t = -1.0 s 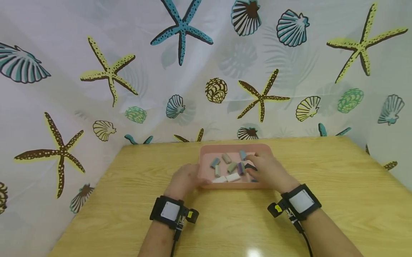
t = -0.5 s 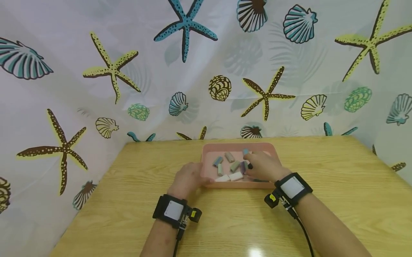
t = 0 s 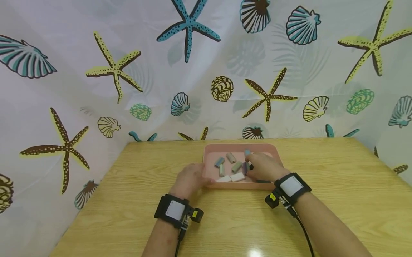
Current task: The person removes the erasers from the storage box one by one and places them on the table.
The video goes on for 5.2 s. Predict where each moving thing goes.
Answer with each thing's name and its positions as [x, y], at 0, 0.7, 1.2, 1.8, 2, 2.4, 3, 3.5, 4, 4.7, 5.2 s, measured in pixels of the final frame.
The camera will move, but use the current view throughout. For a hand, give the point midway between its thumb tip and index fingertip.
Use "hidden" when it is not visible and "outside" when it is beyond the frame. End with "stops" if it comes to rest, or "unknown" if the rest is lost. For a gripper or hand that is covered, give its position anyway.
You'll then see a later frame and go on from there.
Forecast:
purple striped eraser: [245, 168] [243, 165] [228, 180] [220, 203] [219, 207] [220, 211] stops
gray eraser: hidden hidden hidden [264, 175] [264, 175] [264, 175] [264, 175] hidden hidden [263, 173] [257, 168]
right hand: [246, 164] [243, 165] [229, 177] [217, 194] [219, 200] [221, 208] [223, 197] [244, 177] [260, 170] [262, 173] [254, 170]

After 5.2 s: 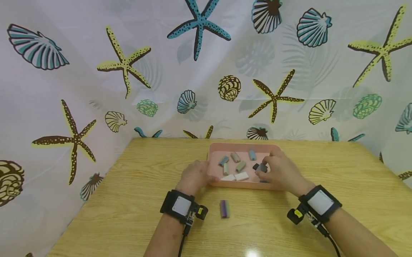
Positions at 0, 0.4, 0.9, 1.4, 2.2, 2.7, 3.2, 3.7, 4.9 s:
gray eraser: [262, 168] [253, 175] [243, 194] [238, 206] [238, 211] stops
right hand: [259, 170] [250, 177] [241, 191] [236, 204] [236, 210] [239, 195] [254, 172] [259, 174] [261, 173]

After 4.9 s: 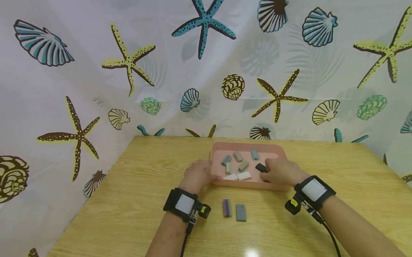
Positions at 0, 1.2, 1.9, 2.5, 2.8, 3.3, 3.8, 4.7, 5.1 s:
blue eraser: hidden [255, 203] [255, 214] stops
right hand: [264, 172] [250, 200] [251, 213] [248, 199] [256, 176] [264, 168] [260, 166] [260, 164] [259, 168]

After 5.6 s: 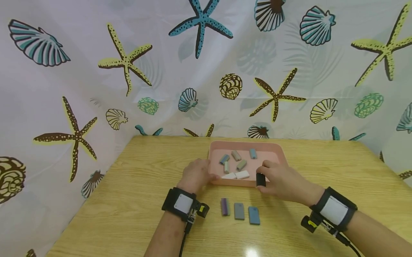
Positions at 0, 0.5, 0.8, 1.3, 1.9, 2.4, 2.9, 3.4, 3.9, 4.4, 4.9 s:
black eraser: [261, 179] [266, 199] [270, 207] [271, 209] stops
olive beige eraser: [241, 165] [241, 165] [241, 165] [241, 165] [241, 165] [241, 165] [241, 165] [239, 166] [241, 165] [249, 164] [257, 171]
left hand: [215, 173] [216, 170] [216, 164] [216, 165] [216, 166] stops
right hand: [256, 179] [261, 197] [264, 206] [264, 208] [258, 184] [251, 171] [247, 164] [240, 163] [241, 162] [248, 163] [256, 171]

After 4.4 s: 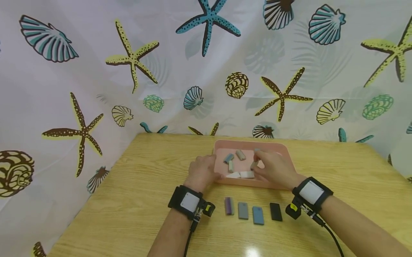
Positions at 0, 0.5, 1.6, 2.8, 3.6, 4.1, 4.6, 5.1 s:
olive beige eraser: [254, 163] [263, 171] [283, 201] [289, 212] stops
white eraser: [247, 174] [247, 174] [247, 174] [247, 174] [247, 174] [243, 173] [247, 171] [257, 168]
right hand: [253, 163] [261, 171] [281, 197] [275, 191] [250, 171] [242, 172] [246, 169] [255, 166]

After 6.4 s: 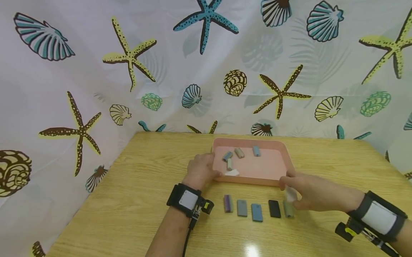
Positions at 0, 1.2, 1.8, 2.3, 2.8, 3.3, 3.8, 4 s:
white eraser: [291, 193] [302, 207] [302, 213] [302, 213] [302, 213] hidden hidden hidden
right hand: [284, 194] [294, 203] [260, 173] [239, 168] [231, 167] [230, 168] [233, 166] [233, 165]

